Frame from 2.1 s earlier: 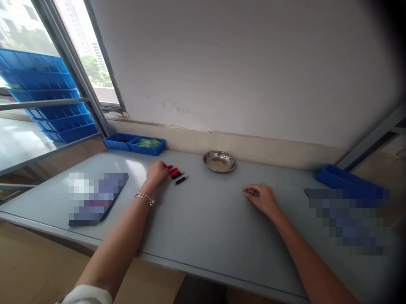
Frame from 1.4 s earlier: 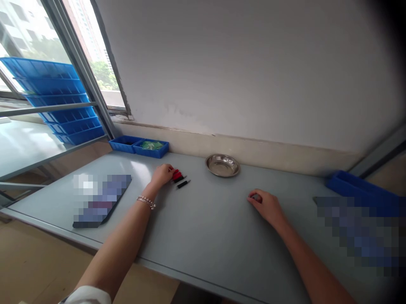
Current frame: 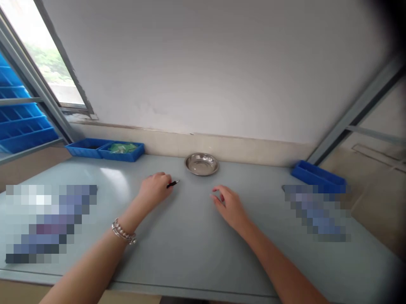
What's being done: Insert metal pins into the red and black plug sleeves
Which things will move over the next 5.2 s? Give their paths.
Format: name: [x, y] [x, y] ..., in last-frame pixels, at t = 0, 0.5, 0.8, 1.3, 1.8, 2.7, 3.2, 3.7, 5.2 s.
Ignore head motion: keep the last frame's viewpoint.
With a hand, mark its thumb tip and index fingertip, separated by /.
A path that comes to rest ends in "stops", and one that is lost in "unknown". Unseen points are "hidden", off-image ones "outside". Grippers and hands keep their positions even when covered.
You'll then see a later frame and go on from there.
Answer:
black plug sleeve: [171, 184] [205, 200] [207, 198] [204, 197] [205, 197] [150, 162] [151, 175] hidden [148, 176]
black plug sleeve: [156, 186] [156, 186] [156, 186] [156, 186] [156, 186] [156, 186] [156, 186] [159, 185] [200, 196]
metal pin: [178, 181] hidden hidden hidden [214, 194] [237, 181] [232, 190] hidden hidden
left hand: [170, 186]/[169, 186] [203, 204]/[202, 202] [202, 203]/[203, 201] [199, 201]/[203, 200] [197, 203]/[203, 200] [148, 167]/[148, 165] [146, 177]/[149, 175] [157, 189]/[156, 186] [199, 199]/[202, 197]
right hand: [214, 195]/[211, 194] [207, 197]/[213, 208] [212, 194]/[221, 205] [211, 196]/[215, 204] [210, 195]/[213, 198] [234, 183]/[234, 181] [227, 191]/[227, 192] [228, 187]/[229, 185] [207, 196]/[210, 203]

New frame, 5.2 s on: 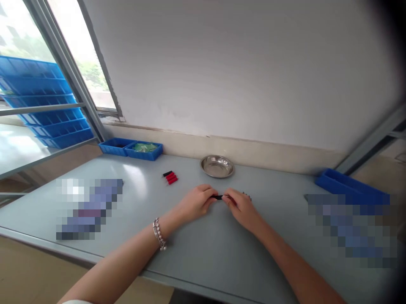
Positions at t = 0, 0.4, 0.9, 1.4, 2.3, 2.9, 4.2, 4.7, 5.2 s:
black plug sleeve: [218, 197] [217, 198] [214, 198] [216, 198] [211, 206] [163, 163] hidden hidden hidden
metal pin: hidden hidden [221, 198] [222, 197] [220, 203] [244, 184] hidden [248, 198] [246, 191]
left hand: [215, 199]/[218, 198] [217, 201]/[219, 199] [213, 199]/[214, 200] [215, 200]/[217, 200] [212, 208]/[211, 212] [163, 165]/[162, 163] [177, 185]/[175, 183] [173, 182]/[173, 180] [170, 181]/[170, 181]
right hand: [224, 197]/[227, 205] [224, 196]/[228, 206] [222, 199]/[220, 202] [223, 199]/[223, 202] [220, 205]/[221, 206] [243, 185]/[240, 183] unknown

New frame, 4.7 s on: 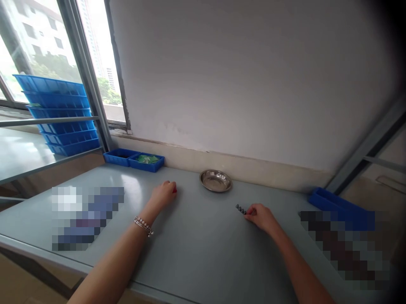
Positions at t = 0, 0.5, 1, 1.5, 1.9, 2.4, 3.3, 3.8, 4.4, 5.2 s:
red plug sleeve: [174, 191] [174, 191] [198, 193] [216, 209] [215, 210] [216, 211] [217, 210] [218, 209] [217, 210] [216, 205]
metal pin: [246, 214] [243, 206] [231, 205] [223, 208] [223, 210] [223, 212] [224, 210] [224, 210] [222, 211] [223, 206]
left hand: [174, 194]/[174, 192] [172, 193]/[171, 194] [194, 198]/[194, 197] [213, 213]/[214, 212] [213, 215]/[215, 213] [214, 216]/[216, 213] [214, 214]/[217, 211] [214, 212]/[216, 209] [215, 213]/[217, 211] [211, 206]/[212, 203]
right hand: [247, 216]/[249, 217] [240, 205]/[244, 208] [229, 206]/[232, 206] [221, 207]/[222, 207] [219, 212]/[220, 209] [223, 210]/[225, 218] [223, 210]/[226, 217] [225, 209]/[225, 214] [224, 211]/[225, 217] [227, 207]/[228, 213]

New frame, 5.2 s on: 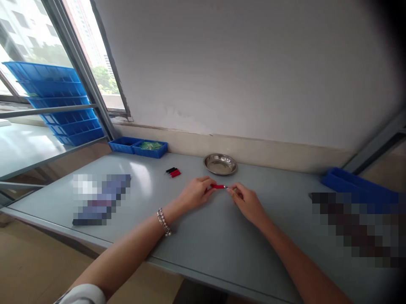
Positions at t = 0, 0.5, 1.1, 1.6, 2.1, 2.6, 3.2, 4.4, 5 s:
red plug sleeve: [218, 187] [170, 164] [177, 167] [171, 169] [172, 171] hidden hidden [178, 180] [178, 180]
red plug sleeve: [176, 175] [176, 175] [176, 175] [176, 175] [176, 175] [176, 175] [193, 186] [207, 190] [217, 193]
metal pin: hidden hidden hidden [250, 194] [249, 193] [249, 192] [247, 192] [228, 192] [225, 194]
metal pin: [226, 187] [175, 162] [182, 166] [175, 166] [178, 170] hidden hidden hidden [185, 176]
left hand: [214, 188]/[215, 185] [168, 166]/[168, 167] [175, 169]/[175, 169] [168, 169]/[168, 170] [172, 170]/[170, 170] [188, 183]/[185, 182] [197, 189]/[191, 188] [204, 196]/[207, 193] [218, 197]/[219, 195]
right hand: [230, 188]/[232, 195] [244, 193]/[254, 192] [245, 195]/[251, 196] [249, 195]/[251, 198] [248, 194]/[251, 196] [248, 193]/[251, 196] [247, 193]/[249, 196] [226, 192]/[229, 194] [222, 196]/[224, 194]

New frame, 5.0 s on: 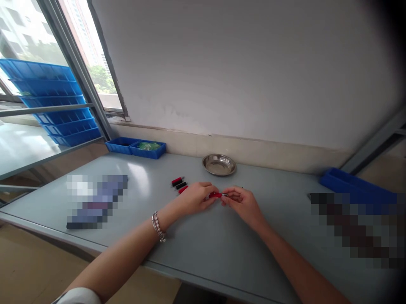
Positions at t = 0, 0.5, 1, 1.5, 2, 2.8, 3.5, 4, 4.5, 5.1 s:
red plug sleeve: [216, 195] [217, 196] [220, 196] [218, 195] [217, 195] [204, 178] [174, 176] hidden hidden [173, 176]
red plug sleeve: [183, 190] [183, 190] [183, 190] [183, 190] [183, 190] [183, 190] [183, 190] [183, 190] [187, 185] [198, 185]
metal pin: [224, 195] [224, 195] [226, 196] [224, 195] [223, 195] [212, 176] [180, 174] hidden hidden [179, 174]
left hand: [217, 199]/[218, 197] [218, 198]/[220, 197] [219, 199]/[221, 197] [219, 198]/[219, 196] [220, 199]/[220, 197] [206, 181]/[208, 178] [176, 174]/[174, 175] [186, 188]/[184, 187] [187, 189]/[185, 189] [200, 188]/[198, 188]
right hand: [221, 198]/[223, 196] [223, 197]/[224, 196] [224, 194]/[226, 202] [224, 195]/[225, 200] [225, 195]/[225, 200] [234, 189]/[235, 190] [245, 195]/[252, 196] [246, 196]/[250, 198] [246, 194]/[249, 196] [246, 194]/[247, 195]

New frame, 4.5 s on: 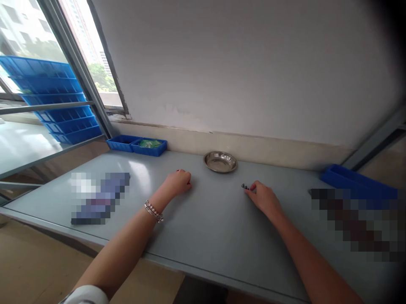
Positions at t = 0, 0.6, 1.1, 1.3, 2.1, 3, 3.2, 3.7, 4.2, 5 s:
red plug sleeve: [189, 182] [200, 181] [213, 191] [216, 191] [217, 191] [219, 189] stops
metal pin: [247, 188] [247, 189] [229, 187] [224, 191] [226, 192] stops
left hand: [188, 185]/[187, 186] [202, 185]/[200, 185] [219, 193]/[218, 193] [221, 195]/[221, 193] [223, 196]/[222, 187] [219, 193]/[220, 191] stops
right hand: [247, 190]/[251, 192] [247, 190]/[249, 191] [227, 189]/[227, 189] [224, 192]/[224, 191] [223, 194]/[222, 192] [225, 191]/[226, 190] [225, 191]/[226, 191] [226, 192]/[226, 191] stops

